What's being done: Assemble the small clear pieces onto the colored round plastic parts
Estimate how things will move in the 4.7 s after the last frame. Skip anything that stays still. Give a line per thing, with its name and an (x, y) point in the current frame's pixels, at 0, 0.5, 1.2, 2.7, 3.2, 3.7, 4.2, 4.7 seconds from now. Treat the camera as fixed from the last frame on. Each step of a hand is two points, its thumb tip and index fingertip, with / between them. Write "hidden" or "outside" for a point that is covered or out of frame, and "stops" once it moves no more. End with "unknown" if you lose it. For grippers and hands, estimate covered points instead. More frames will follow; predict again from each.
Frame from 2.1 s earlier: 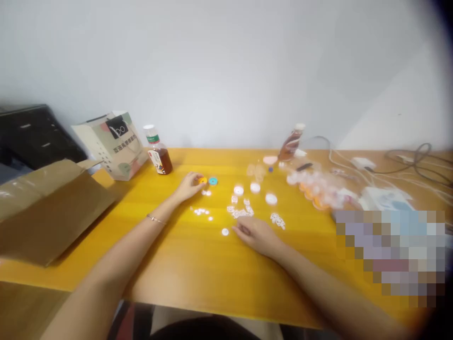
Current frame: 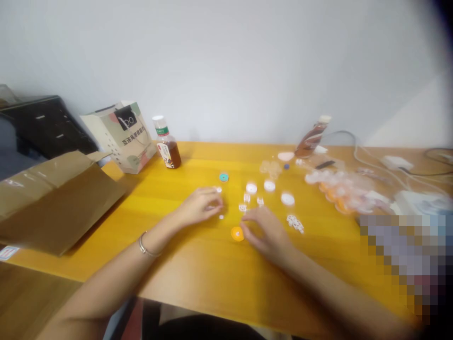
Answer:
left hand: (223, 208)/(223, 209) (251, 230)/(255, 234) (237, 229)/(237, 231) (231, 241)/(242, 233) (231, 243)/(242, 236) (238, 231)/(239, 231) (238, 232)/(240, 229) (215, 214)/(219, 212)

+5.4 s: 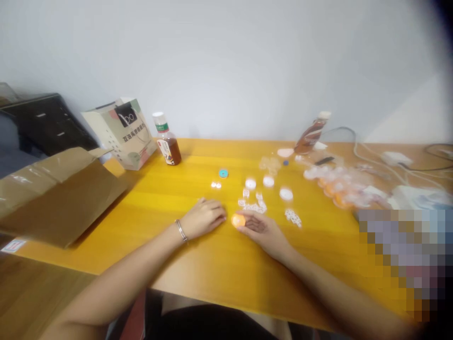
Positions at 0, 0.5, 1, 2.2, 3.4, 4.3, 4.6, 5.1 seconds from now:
left hand: (225, 217)/(223, 217) (225, 216)/(224, 217) (230, 220)/(234, 217) (223, 215)/(235, 207) (215, 204)/(212, 204) (231, 228)/(240, 224) (230, 231)/(239, 229) (230, 231)/(239, 230)

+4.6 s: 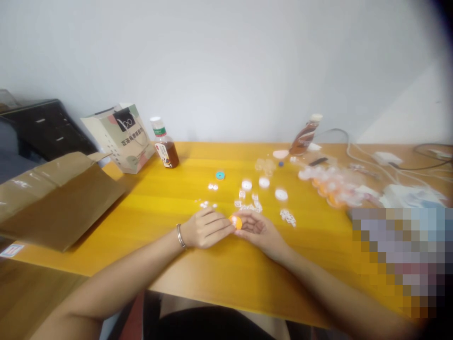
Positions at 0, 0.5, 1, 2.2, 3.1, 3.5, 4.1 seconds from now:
left hand: (226, 231)/(234, 229) (226, 232)/(235, 230) (225, 230)/(234, 228) (234, 222)/(235, 216) (232, 217)/(234, 217) (233, 223)/(235, 217) (222, 225)/(229, 225)
right hand: (237, 233)/(235, 216) (237, 233)/(236, 217) (237, 232)/(236, 217) (237, 229)/(235, 216) (238, 224)/(234, 211) (236, 225)/(233, 216) (233, 228)/(237, 224)

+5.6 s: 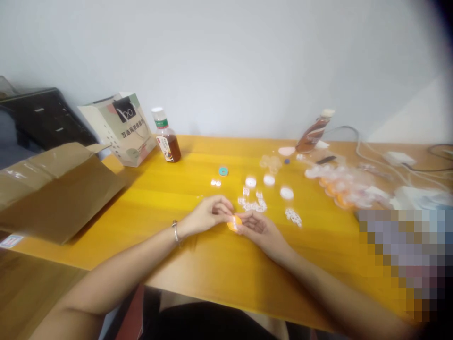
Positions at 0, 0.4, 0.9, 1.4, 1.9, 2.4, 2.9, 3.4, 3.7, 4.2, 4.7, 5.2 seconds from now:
orange round plastic part: (235, 224) (238, 223) (242, 218) (241, 219) (242, 218) (240, 218) (242, 218) (241, 218) (239, 219) (239, 212) stops
left hand: (233, 219)/(232, 211) (236, 216)/(236, 213) (241, 221)/(238, 218) (238, 219)/(234, 217) (239, 219)/(236, 217) (236, 220)/(234, 218) (238, 217)/(237, 219) (238, 216)/(234, 214) (239, 219)/(234, 215) (238, 214)/(235, 210) stops
right hand: (238, 227)/(236, 219) (242, 218)/(243, 218) (244, 214)/(242, 211) (242, 215)/(245, 217) (242, 215)/(247, 217) (241, 216)/(246, 218) (244, 215)/(248, 216) (243, 215)/(247, 216) (243, 217)/(246, 216) (244, 217)/(242, 205) stops

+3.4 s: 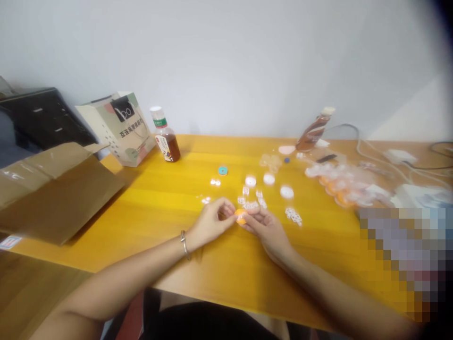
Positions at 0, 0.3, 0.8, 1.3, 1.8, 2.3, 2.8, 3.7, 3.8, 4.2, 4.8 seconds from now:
orange round plastic part: (241, 217) (239, 219) (239, 212) (240, 213) (242, 213) (241, 216) (242, 216) (240, 217) (240, 216) (239, 225) (236, 239)
left hand: (238, 216)/(234, 213) (239, 219)/(234, 215) (238, 214)/(235, 210) (239, 214)/(235, 211) (238, 214)/(235, 210) (241, 218)/(236, 213) (241, 220)/(237, 215) (240, 217)/(236, 214) (240, 217)/(236, 213) (236, 222)/(243, 221) (238, 233)/(236, 234)
right hand: (243, 215)/(248, 215) (243, 216)/(246, 215) (244, 217)/(242, 205) (243, 220)/(240, 205) (243, 220)/(242, 205) (244, 222)/(242, 208) (242, 219)/(245, 212) (244, 216)/(240, 209) (243, 218)/(239, 208) (240, 227)/(235, 217) (237, 239)/(239, 223)

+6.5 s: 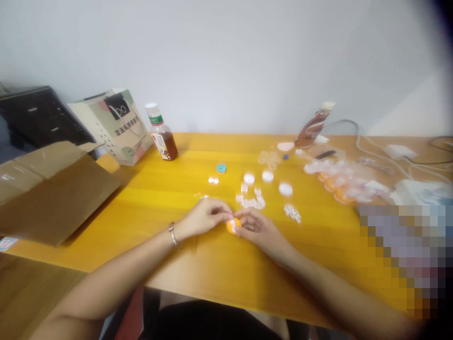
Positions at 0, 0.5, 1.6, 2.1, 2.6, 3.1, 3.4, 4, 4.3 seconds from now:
orange round plastic part: (234, 226) (234, 216) (237, 227) (234, 228) (236, 224) (239, 216) (245, 211) (248, 207) (249, 207)
white round plastic cap: (249, 178) (249, 178) (249, 178) (249, 178) (249, 178) (249, 178) (251, 179) (233, 199) (238, 204)
left hand: (232, 217)/(233, 219) (233, 212)/(236, 211) (227, 224)/(233, 224) (229, 223)/(236, 227) (236, 219)/(236, 216) (234, 202)/(234, 199) (251, 184)/(254, 176) (231, 204)/(238, 189) (236, 207)/(241, 194)
right hand: (235, 228)/(236, 217) (240, 220)/(234, 209) (236, 228)/(237, 221) (235, 229)/(235, 221) (238, 226)/(236, 219) (243, 222)/(240, 211) (249, 218)/(247, 206) (253, 215)/(250, 200) (253, 214)/(250, 199)

